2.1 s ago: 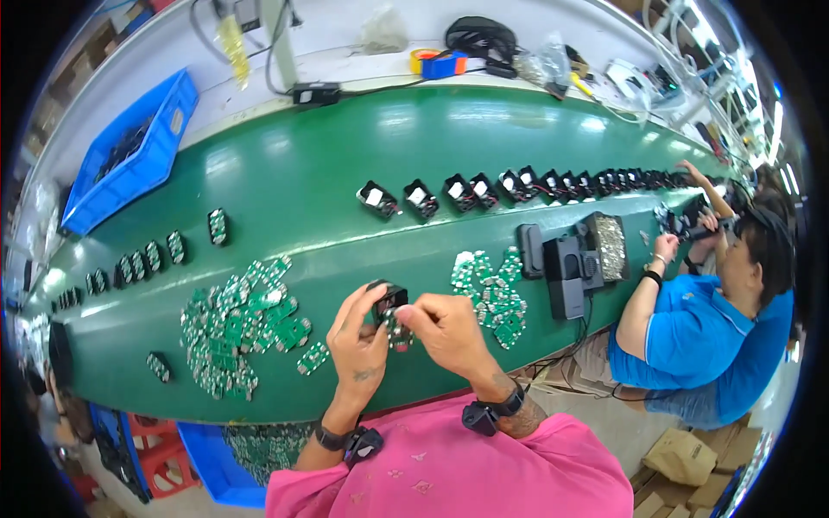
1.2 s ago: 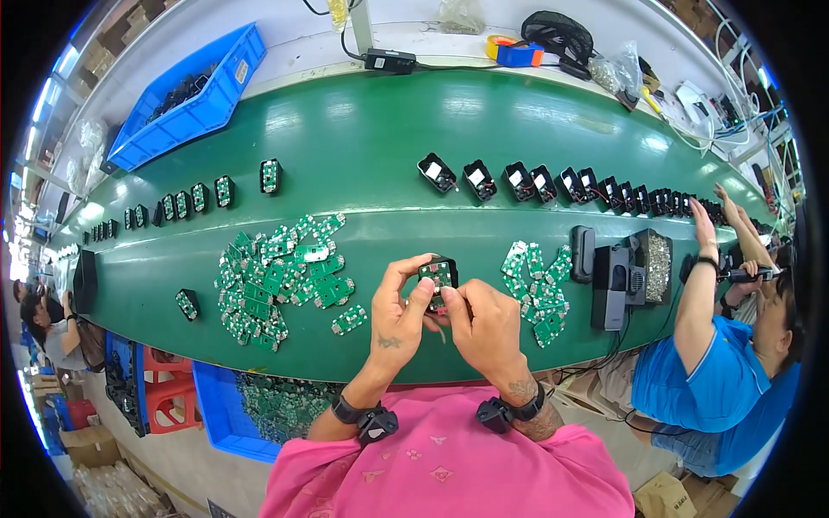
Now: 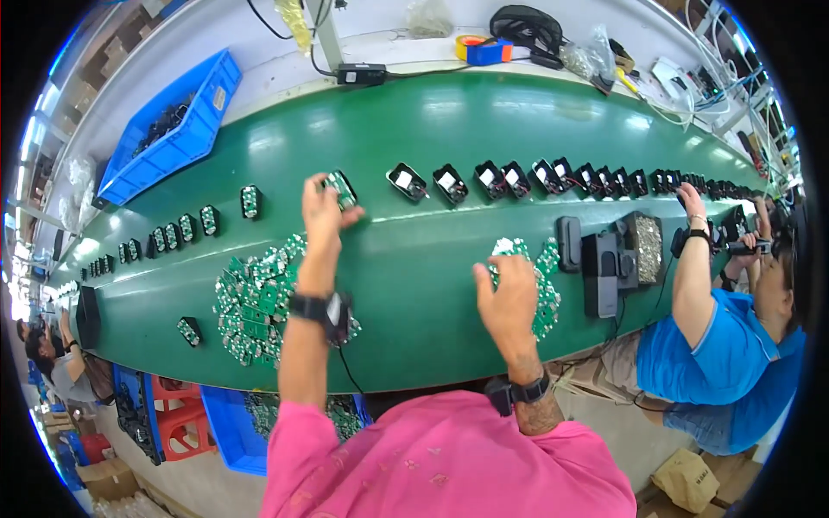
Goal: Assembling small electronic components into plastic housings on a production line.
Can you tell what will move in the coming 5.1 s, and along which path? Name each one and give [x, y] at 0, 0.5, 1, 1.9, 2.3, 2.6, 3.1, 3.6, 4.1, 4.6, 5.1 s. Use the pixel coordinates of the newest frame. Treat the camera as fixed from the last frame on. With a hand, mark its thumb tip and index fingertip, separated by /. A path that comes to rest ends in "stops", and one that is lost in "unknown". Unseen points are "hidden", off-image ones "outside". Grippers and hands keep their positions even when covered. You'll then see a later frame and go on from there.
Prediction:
black plastic housing: [339, 190] [315, 196] stops
green circuit board: [339, 189] [315, 195] stops
black plastic housing: [407, 181] [407, 181] [408, 260] [431, 313] [445, 316] [453, 322] [423, 298] [419, 300] [418, 299] [424, 300] [426, 296]
green circuit board: hidden hidden [467, 294] [436, 325] [439, 318] [441, 326] [427, 307] [424, 313] [427, 310] [425, 313] [449, 309]
left hand: [330, 192]/[328, 180] [410, 202]/[390, 158] [421, 276]/[431, 262] [441, 333]/[437, 287] [440, 330]/[439, 291] [446, 330]/[446, 296] [422, 319]/[409, 279] [415, 323]/[410, 283] [418, 321]/[420, 284] [428, 326]/[418, 280] [430, 322]/[430, 280]
right hand: [475, 269]/[490, 261] [494, 267]/[509, 259] [484, 294]/[481, 287] [451, 318]/[450, 309] [447, 318]/[445, 302] [441, 327]/[436, 317] [439, 317]/[441, 312] [438, 321]/[442, 319] [432, 318]/[438, 317] [441, 314]/[447, 310] [458, 311]/[463, 318]

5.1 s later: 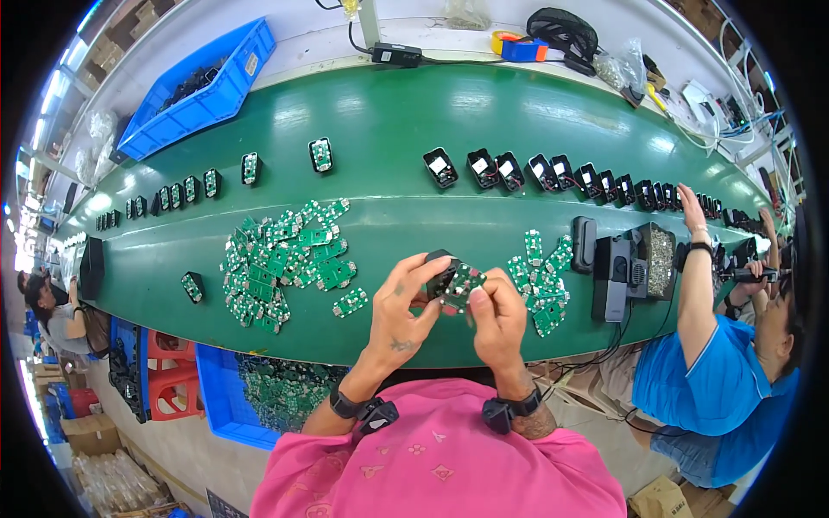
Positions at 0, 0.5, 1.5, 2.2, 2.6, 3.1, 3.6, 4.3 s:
black plastic housing: [440, 269] [440, 266] [403, 278] [287, 209] [262, 167] stops
green circuit board: [461, 287] [444, 297] [403, 281] [288, 208] [262, 166] stops
black plastic housing: [440, 167] [440, 167] [440, 167] [440, 167] [440, 167] [424, 166] [414, 269] [433, 280]
green circuit board: [534, 246] [534, 246] [534, 246] [534, 246] [534, 246] [542, 237] [469, 297] [451, 299]
left hand: [439, 301]/[445, 258] [430, 292]/[431, 247] [410, 272]/[413, 254] [302, 201]/[306, 192] [258, 162]/[253, 152] [432, 191]/[414, 146] [425, 283]/[434, 287] [433, 305]/[450, 292]
right hand: [468, 293]/[472, 300] [452, 299]/[458, 307] [425, 281]/[424, 245] [389, 275]/[396, 242] [500, 300]/[501, 290] [524, 250]/[538, 242] [485, 287]/[484, 279] [467, 291]/[465, 294]

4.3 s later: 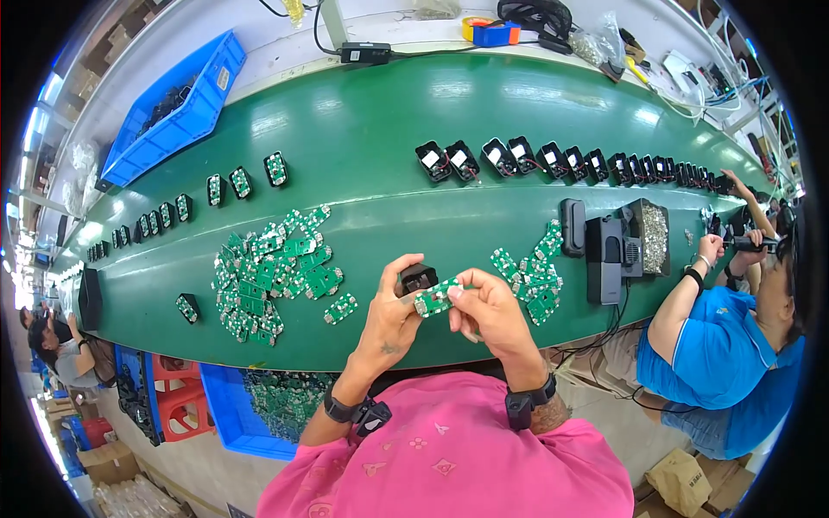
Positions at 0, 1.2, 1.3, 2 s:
black plastic housing: [418, 280] [417, 278] [419, 281] [430, 296]
left hand: [423, 304]/[438, 289] [423, 301]/[414, 249] [423, 302]/[415, 249] [424, 318]/[440, 274]
right hand: [455, 288]/[454, 291] [447, 302]/[451, 299] [446, 303]/[450, 301] [447, 315]/[455, 318]

